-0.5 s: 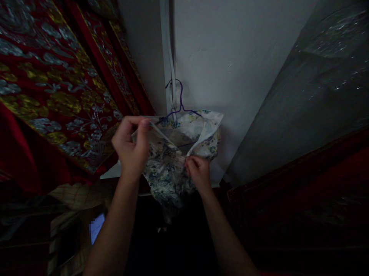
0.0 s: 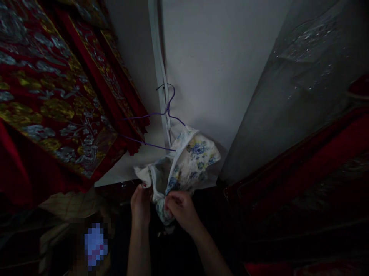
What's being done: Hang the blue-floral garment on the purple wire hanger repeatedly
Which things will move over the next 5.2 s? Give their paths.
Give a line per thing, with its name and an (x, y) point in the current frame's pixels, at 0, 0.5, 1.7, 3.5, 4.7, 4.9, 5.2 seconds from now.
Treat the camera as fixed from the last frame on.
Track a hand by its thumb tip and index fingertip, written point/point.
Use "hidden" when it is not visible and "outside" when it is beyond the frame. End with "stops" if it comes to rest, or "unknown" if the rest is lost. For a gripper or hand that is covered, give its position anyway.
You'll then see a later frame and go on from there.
blue-floral white garment: (178, 172) (176, 202) (170, 179) (174, 167) (156, 184) (155, 168) (172, 156)
purple wire hanger: (165, 121) (165, 121) (165, 121) (165, 121) (132, 142) (142, 111) (163, 107)
left hand: (142, 182)/(146, 184) (196, 226)/(201, 231) (139, 196)/(141, 196) (115, 131)/(134, 137) (128, 140)/(125, 130) (133, 147)/(137, 133) (171, 171)/(172, 163)
right hand: (166, 199)/(167, 210) (188, 175)/(184, 201) (196, 144)/(194, 142) (226, 125)/(216, 132) (188, 144)/(188, 150) (197, 104)/(197, 113) (225, 109)/(222, 116)

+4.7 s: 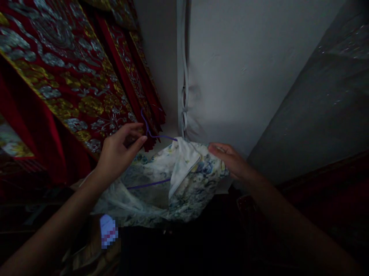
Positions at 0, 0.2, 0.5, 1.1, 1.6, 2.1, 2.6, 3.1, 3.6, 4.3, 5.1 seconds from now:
blue-floral white garment: (170, 184) (169, 168) (187, 158) (184, 160) (185, 160) (186, 159) (184, 159) (187, 163) (181, 164) (195, 179) (203, 199)
purple wire hanger: (151, 141) (163, 112) (184, 108) (186, 123) stops
left hand: (147, 139)/(145, 129) (152, 146)/(156, 132) (184, 172)/(185, 165) (182, 198)/(171, 186) (187, 200)/(189, 199) (185, 200)/(187, 201) (186, 187)/(187, 192) (190, 134)/(191, 132) (129, 154)/(136, 153) (179, 191)/(181, 196) (189, 192)/(189, 191)
right hand: (206, 147)/(204, 153) (219, 106)/(217, 116) (251, 113)/(246, 120) (193, 194)/(190, 205) (189, 198)/(189, 204) (187, 198)/(189, 206) (194, 122)/(194, 131) (190, 132)/(191, 141) (187, 189)/(188, 199) (205, 186)/(196, 190) (208, 181)/(204, 175)

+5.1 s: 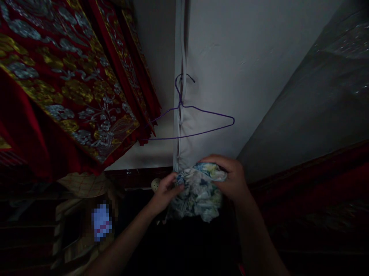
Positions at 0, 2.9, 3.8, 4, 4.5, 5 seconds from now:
blue-floral white garment: (197, 192) (188, 142) (173, 165) (178, 150) (175, 164) (173, 160)
purple wire hanger: (181, 113) (155, 99) (202, 125) (199, 99) (187, 111) (187, 111)
left hand: (183, 185)/(183, 184) (143, 108)/(147, 110) unknown
right hand: (203, 175)/(200, 169) (273, 95)/(213, 108) (213, 155)/(224, 138) (213, 136)/(224, 119) (215, 166)/(215, 155) (182, 183)/(182, 187)

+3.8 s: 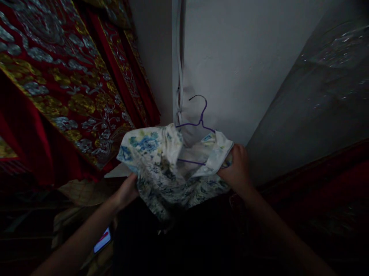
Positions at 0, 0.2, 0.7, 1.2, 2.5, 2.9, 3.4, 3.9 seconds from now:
blue-floral white garment: (173, 170) (178, 155) (175, 169) (172, 165) (179, 160) (183, 159) (180, 164) (167, 159)
purple wire hanger: (199, 130) (195, 107) (184, 119) stops
right hand: (211, 159)/(222, 142) (211, 140)/(221, 125) (213, 170)/(213, 159) (182, 187)/(182, 192) (184, 197)/(185, 205) (199, 139)/(200, 146) (190, 136)/(189, 145) (175, 183)/(178, 193)

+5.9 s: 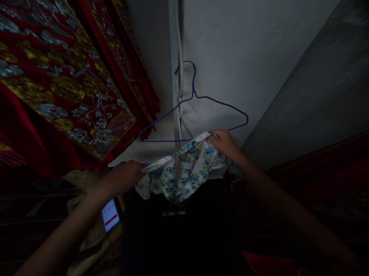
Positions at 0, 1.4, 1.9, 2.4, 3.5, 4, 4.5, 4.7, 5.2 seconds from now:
blue-floral white garment: (183, 170) (202, 154) (196, 153) (208, 142) (177, 142) (184, 151) (173, 146) stops
purple wire hanger: (194, 109) (194, 109) (194, 109) (217, 65) (171, 83) (174, 103) stops

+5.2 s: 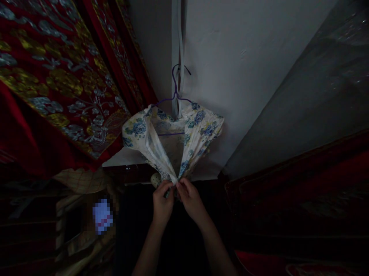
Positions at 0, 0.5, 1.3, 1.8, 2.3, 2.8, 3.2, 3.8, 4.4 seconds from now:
blue-floral white garment: (173, 146) (174, 146) (171, 146) (175, 150) (179, 154) (195, 182) (188, 207) (168, 167) (174, 160)
left hand: (175, 186)/(179, 187) (178, 187)/(181, 192) (175, 172)/(175, 171) (170, 108)/(169, 109) (147, 167)/(147, 168) (194, 186)/(199, 187) (178, 196)/(179, 200) (135, 169)/(137, 171) (145, 116)/(152, 113)
right hand: (176, 183)/(178, 189) (182, 180)/(185, 191) (183, 110)/(185, 117) (181, 132)/(182, 140) (178, 180)/(180, 191) (202, 172)/(186, 174) (190, 202)/(188, 201) (193, 132)/(193, 136) (201, 138)/(196, 131)

